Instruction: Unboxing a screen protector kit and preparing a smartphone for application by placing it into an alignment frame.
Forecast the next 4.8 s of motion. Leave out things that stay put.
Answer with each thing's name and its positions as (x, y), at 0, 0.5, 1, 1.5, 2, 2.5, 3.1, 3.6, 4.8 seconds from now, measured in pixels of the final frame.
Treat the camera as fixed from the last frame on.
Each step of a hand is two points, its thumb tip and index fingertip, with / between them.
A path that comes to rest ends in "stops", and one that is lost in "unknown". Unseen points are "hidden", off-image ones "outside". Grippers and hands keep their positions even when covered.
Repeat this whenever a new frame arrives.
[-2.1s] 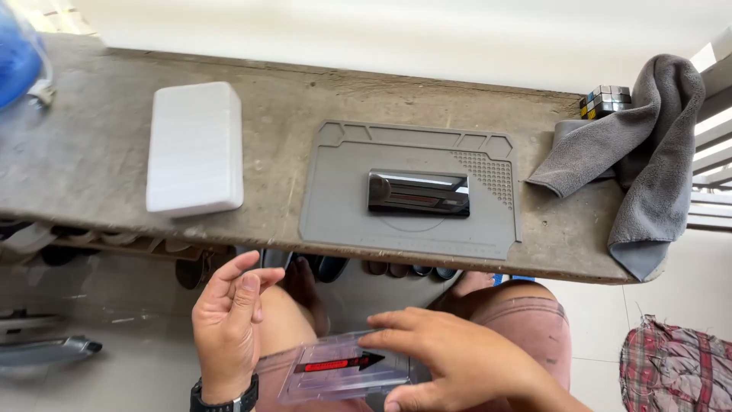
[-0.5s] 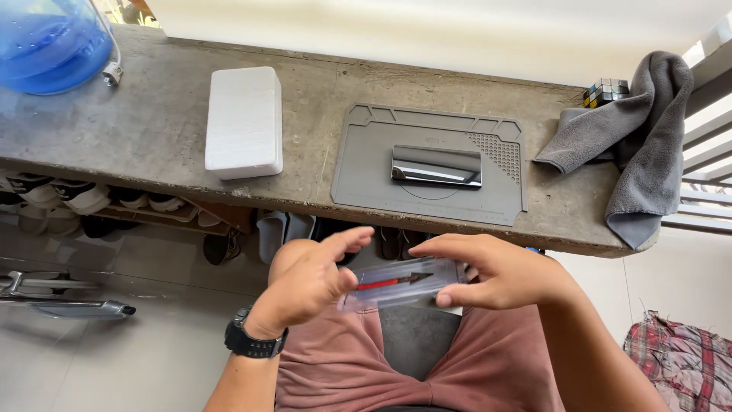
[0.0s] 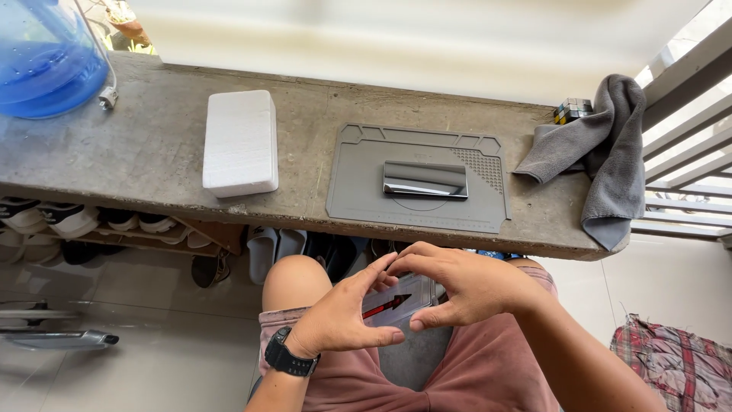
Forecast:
clear plastic alignment frame with red arrow: (387, 304) (390, 288) (396, 278) (393, 278) (387, 281) (399, 285) (428, 286) (419, 296) (351, 250)
black smartphone: (424, 180) (424, 180) (424, 180) (424, 180) (424, 180) (424, 187) (421, 192) (417, 190) (419, 163)
left hand: (399, 335)/(395, 254) (398, 315)/(390, 245) (414, 307)/(384, 237) (422, 309)/(377, 232) (413, 310)/(370, 236) (423, 320)/(389, 240) (446, 322)/(425, 239) (432, 331)/(419, 252) (340, 248)/(354, 214)
right hand: (410, 329)/(388, 279) (495, 193)/(474, 169) (495, 176)/(474, 150) (492, 180)/(469, 146) (486, 177)/(465, 143) (488, 194)/(463, 161) (475, 202)/(458, 177) (435, 238)/(448, 178) (428, 184)/(474, 144)

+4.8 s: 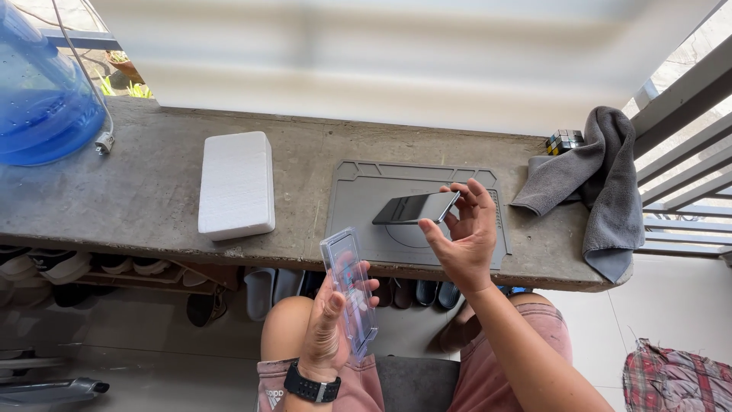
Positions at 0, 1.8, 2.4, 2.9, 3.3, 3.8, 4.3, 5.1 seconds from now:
clear plastic alignment frame with red arrow: (349, 294) (356, 285) (393, 217) (405, 209) (397, 209) (394, 200) (408, 189) (413, 193)
black smartphone: (415, 208) hidden (525, 240) (517, 222) (486, 218) (476, 216) (496, 216) (495, 221)
left hand: (337, 296)/(352, 254) (331, 276)/(367, 253) (358, 189)/(421, 190) (371, 178)/(435, 182) (365, 181)/(422, 181) (361, 171)/(419, 172) (374, 154)/(433, 154) (382, 157)/(435, 156)

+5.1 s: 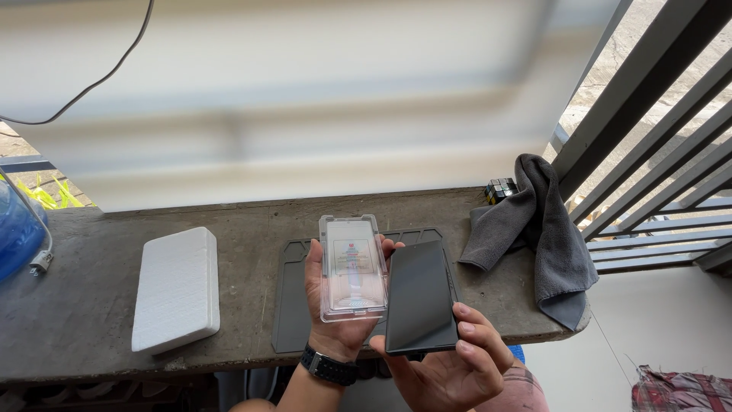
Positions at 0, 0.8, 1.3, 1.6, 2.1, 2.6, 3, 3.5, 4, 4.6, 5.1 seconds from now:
clear plastic alignment frame with red arrow: (351, 268) (325, 275) (320, 266) (330, 261) (331, 262) (320, 273) (281, 301) (265, 309) (263, 299) (263, 290) (264, 282)
black smartphone: (420, 296) (393, 290) (381, 296) (377, 306) (378, 309) (378, 306) (369, 309) (366, 305) (364, 300) stops
left hand: (314, 238)/(369, 227) (296, 256)/(329, 248) (295, 247)/(321, 245) (310, 237)/(332, 235) (312, 238)/(335, 236) (301, 251)/(339, 254) (255, 280)/(302, 275) (228, 295)/(278, 279) (225, 287)/(271, 273) (228, 276)/(269, 266) (232, 267)/(267, 259)
right hand: (374, 345)/(465, 345) (382, 329)/(442, 296) (443, 314)/(407, 304) (404, 327)/(382, 318) (396, 340)/(380, 313) (382, 338)/(378, 311) (365, 343)/(370, 316) (357, 336)/(363, 316) (344, 336)/(343, 324) (397, 339)/(393, 325) (420, 311)/(421, 287)

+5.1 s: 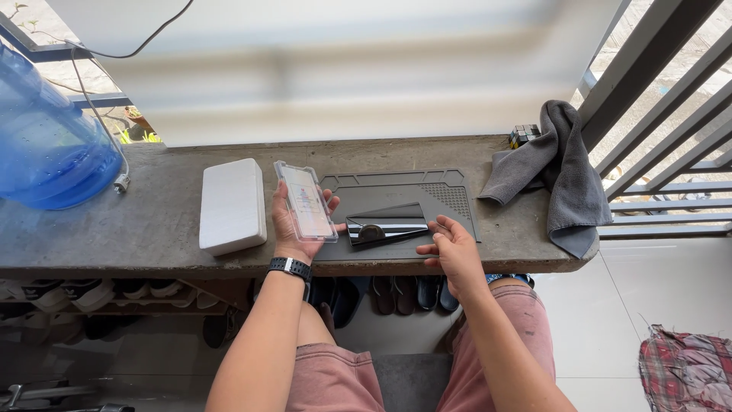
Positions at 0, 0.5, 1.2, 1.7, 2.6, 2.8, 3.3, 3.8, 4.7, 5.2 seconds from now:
clear plastic alignment frame with red arrow: (305, 203) (308, 201) (305, 197) (291, 223) (308, 291) (315, 293) (340, 294) (338, 287) (372, 296) (383, 305)
left hand: (282, 181)/(307, 188) (284, 180)/(314, 187) (283, 174)/(313, 183) (260, 205)/(300, 202) (271, 285)/(314, 254) (279, 287)/(327, 256) (316, 294)/(345, 259) (374, 293)/(308, 257) (376, 297)/(344, 269) (367, 296)/(364, 294)
right hand: (439, 237)/(441, 219) (431, 245)/(434, 225) (428, 249)/(433, 228) (440, 245)/(443, 242) (421, 299)/(426, 313) (411, 308)/(413, 299) (396, 313)/(390, 301) (365, 275)/(355, 262) (400, 264)/(388, 259) (405, 260)/(397, 254)

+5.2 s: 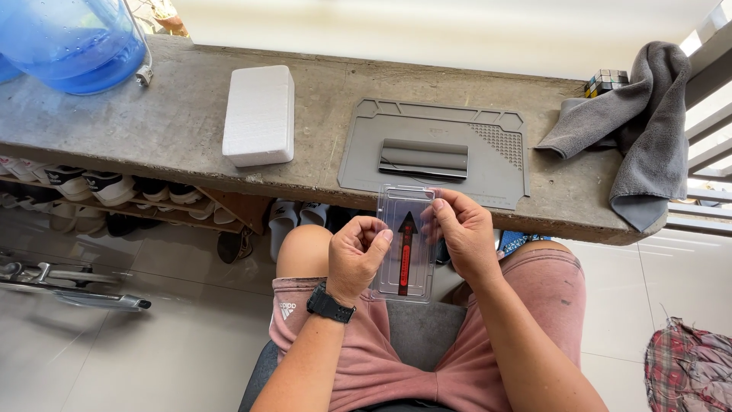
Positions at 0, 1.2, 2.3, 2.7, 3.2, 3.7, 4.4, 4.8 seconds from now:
clear plastic alignment frame with red arrow: (405, 244) (279, 242) (305, 250) (308, 244) (315, 246) (319, 247) (330, 247) (339, 244)
left hand: (389, 232)/(386, 229) (237, 237)/(295, 192) (307, 292)/(319, 212) (312, 292)/(323, 216) (320, 292)/(330, 218) (322, 292)/(336, 220) (334, 291)/(352, 222) (344, 288)/(364, 223)
right hand: (439, 199)/(430, 192) (338, 271)/(331, 268) (329, 223)/(324, 226) (331, 231)/(327, 231) (339, 236)/(336, 237) (346, 238)/(342, 240) (362, 238)/(355, 240) (371, 237)/(366, 240)

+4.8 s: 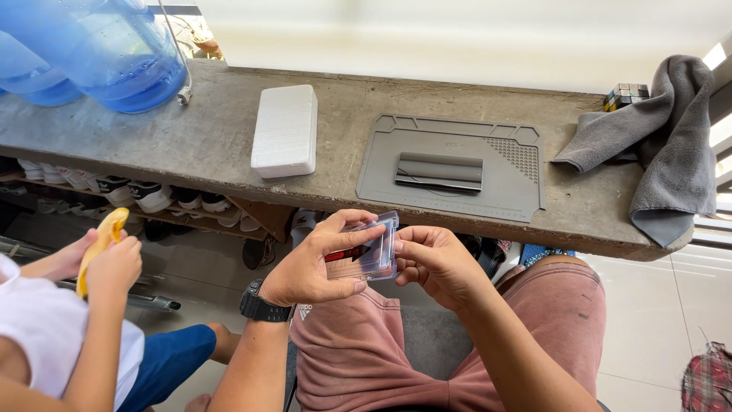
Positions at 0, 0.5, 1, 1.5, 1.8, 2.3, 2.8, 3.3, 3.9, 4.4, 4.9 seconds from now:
clear plastic alignment frame with red arrow: (360, 250) (365, 244) (365, 240) (376, 238) (379, 239) (387, 243) (386, 244) (369, 243) (372, 249) (370, 245) (367, 240)
left hand: (364, 291)/(383, 229) (370, 282)/(393, 222) (371, 279)/(395, 217) (379, 277)/(404, 216) (385, 279)/(407, 217) (388, 278)/(406, 216) (378, 274)/(400, 210) (339, 228)/(393, 197) (347, 220)/(393, 198) (347, 206)/(403, 198) (342, 199)/(397, 213)
right hand: (391, 243)/(385, 247) (400, 236)/(398, 244) (402, 233)/(400, 239) (413, 231)/(410, 240) (414, 229)/(411, 238) (412, 228)/(411, 235) (399, 220)/(399, 227) (403, 220)/(397, 220) (403, 210)/(402, 194) (402, 209)/(400, 194) (397, 225)/(398, 214)

